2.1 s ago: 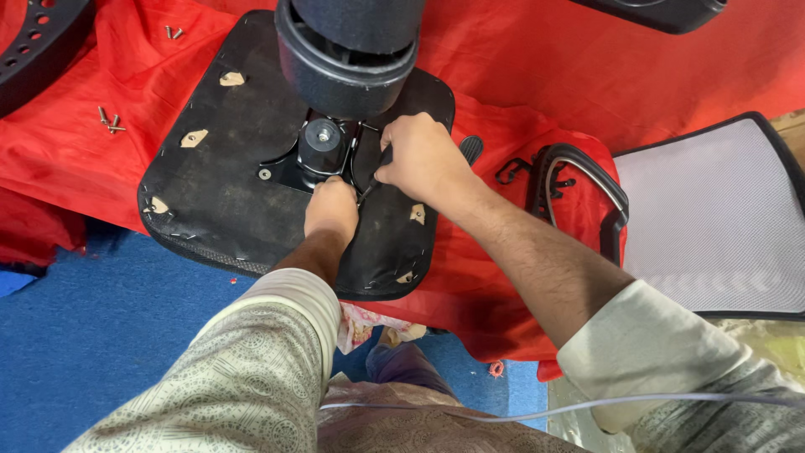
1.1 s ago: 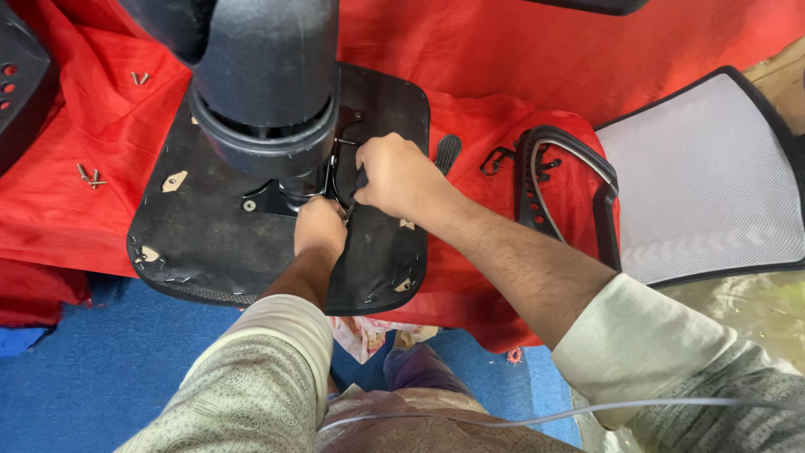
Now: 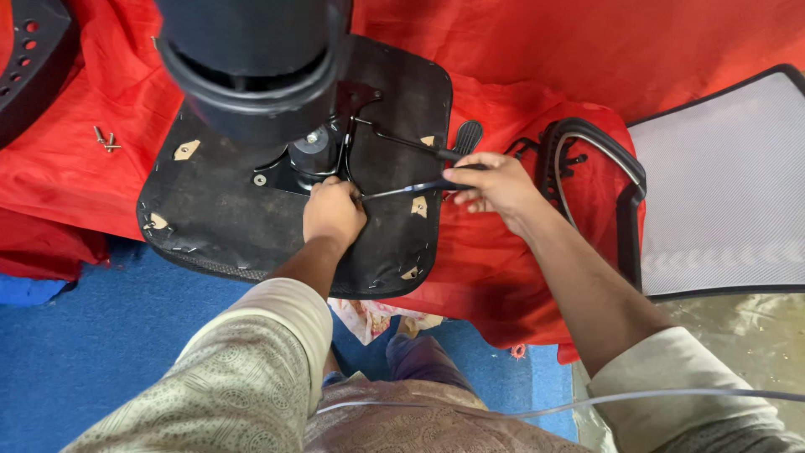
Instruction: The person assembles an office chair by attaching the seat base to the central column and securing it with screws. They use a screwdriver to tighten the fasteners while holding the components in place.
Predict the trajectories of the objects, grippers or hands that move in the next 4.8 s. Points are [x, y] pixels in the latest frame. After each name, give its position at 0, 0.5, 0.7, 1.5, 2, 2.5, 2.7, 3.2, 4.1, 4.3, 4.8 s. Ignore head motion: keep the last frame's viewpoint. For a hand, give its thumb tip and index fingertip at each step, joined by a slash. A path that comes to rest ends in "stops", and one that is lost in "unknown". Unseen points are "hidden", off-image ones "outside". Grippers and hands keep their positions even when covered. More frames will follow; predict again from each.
black-handled screwdriver: [425, 187] [495, 208] [507, 226] [500, 225] [503, 211] [480, 225] [452, 240] [390, 263] [338, 205] [291, 190] [276, 149]
small metal screw: hidden [488, 199] [488, 199] [474, 203] [463, 200] [447, 195] [406, 208] [329, 229] [262, 202] [255, 194] [267, 200]
left hand: [356, 205]/[358, 200] [443, 242]/[439, 234] [446, 233]/[443, 231] [450, 215]/[445, 216] [451, 208]/[447, 203] [439, 218]/[437, 199] [414, 223]/[412, 209] [346, 233]/[347, 224] [264, 204]/[257, 201] [255, 197]/[252, 192] [273, 208]/[277, 201]
right hand: [450, 173]/[455, 172] [537, 170]/[530, 188] [524, 184]/[527, 194] [469, 202]/[478, 202] [477, 184]/[483, 183] [450, 189]/[458, 192] [412, 200]/[426, 206] [334, 229]/[352, 233] [297, 155]/[304, 158] [272, 131]/[278, 123] [289, 118]/[306, 92]

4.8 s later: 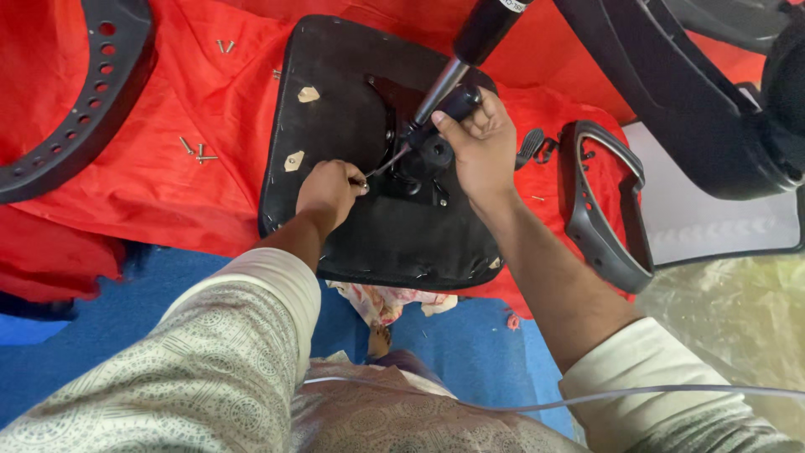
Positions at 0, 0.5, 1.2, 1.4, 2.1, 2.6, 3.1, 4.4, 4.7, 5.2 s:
black-handled screwdriver: [415, 140] [409, 145] [402, 144] [403, 147] [401, 142] [398, 145] [399, 146] [395, 151] stops
left hand: [362, 188]/[363, 181] [365, 189]/[365, 185] [372, 194]/[367, 185] [373, 194]/[368, 186] [375, 197]/[368, 183] [375, 200]/[373, 188] [373, 195]/[369, 184] [366, 189]/[367, 185] stops
right hand: [436, 112]/[451, 88] [430, 128]/[446, 105] [408, 135]/[424, 96] [413, 138]/[429, 101] [404, 132]/[424, 96] [400, 132]/[415, 101] [404, 130]/[415, 96] [397, 120]/[413, 101] [394, 116]/[409, 102] [394, 117]/[406, 102]

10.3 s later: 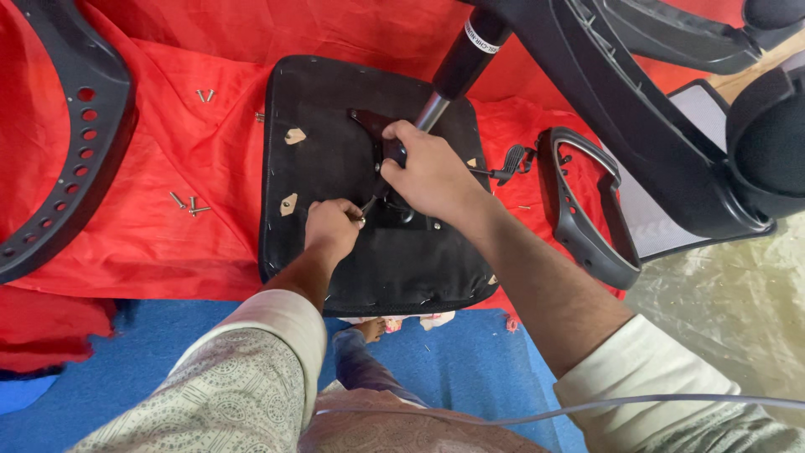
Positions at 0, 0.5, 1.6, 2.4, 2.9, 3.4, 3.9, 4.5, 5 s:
right hand: [385, 163]/[388, 136] [382, 160]/[388, 139] [389, 168]/[389, 141] [382, 164]/[395, 157] [378, 162]/[393, 152] stops

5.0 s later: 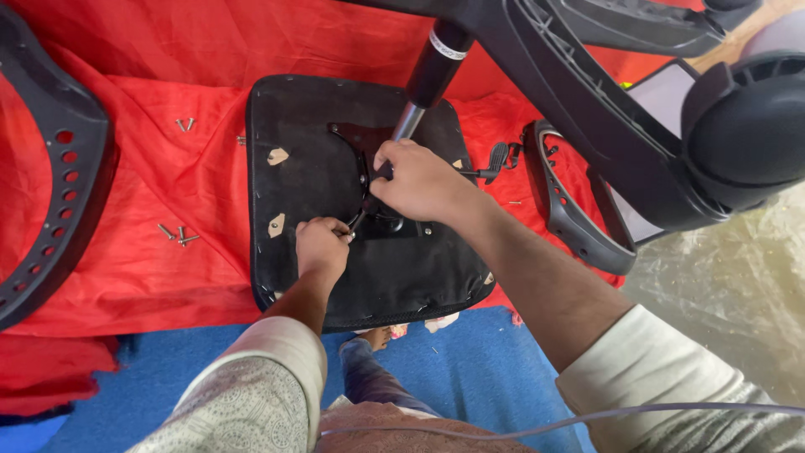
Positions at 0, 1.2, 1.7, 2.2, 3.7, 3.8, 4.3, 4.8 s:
right hand: [372, 180]/[378, 162] [383, 185]/[388, 174] [379, 178]/[387, 170] [372, 185]/[383, 172] [370, 180]/[382, 174] [368, 180]/[380, 169] [370, 177]/[387, 164] [372, 181]/[388, 174]

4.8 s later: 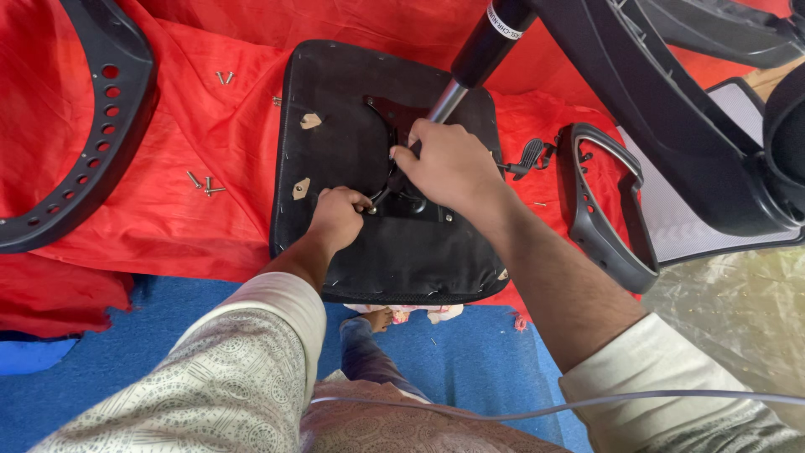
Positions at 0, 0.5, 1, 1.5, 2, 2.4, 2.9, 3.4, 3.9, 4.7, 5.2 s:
right hand: [401, 155]/[418, 152] [399, 157]/[413, 150] [400, 158]/[415, 140] [395, 163]/[411, 141] [398, 150]/[419, 143] [409, 148]/[418, 143] [402, 153]/[412, 146] [405, 152]/[416, 148] [414, 146]/[423, 150] [412, 160]/[419, 143] [411, 161]/[428, 132]

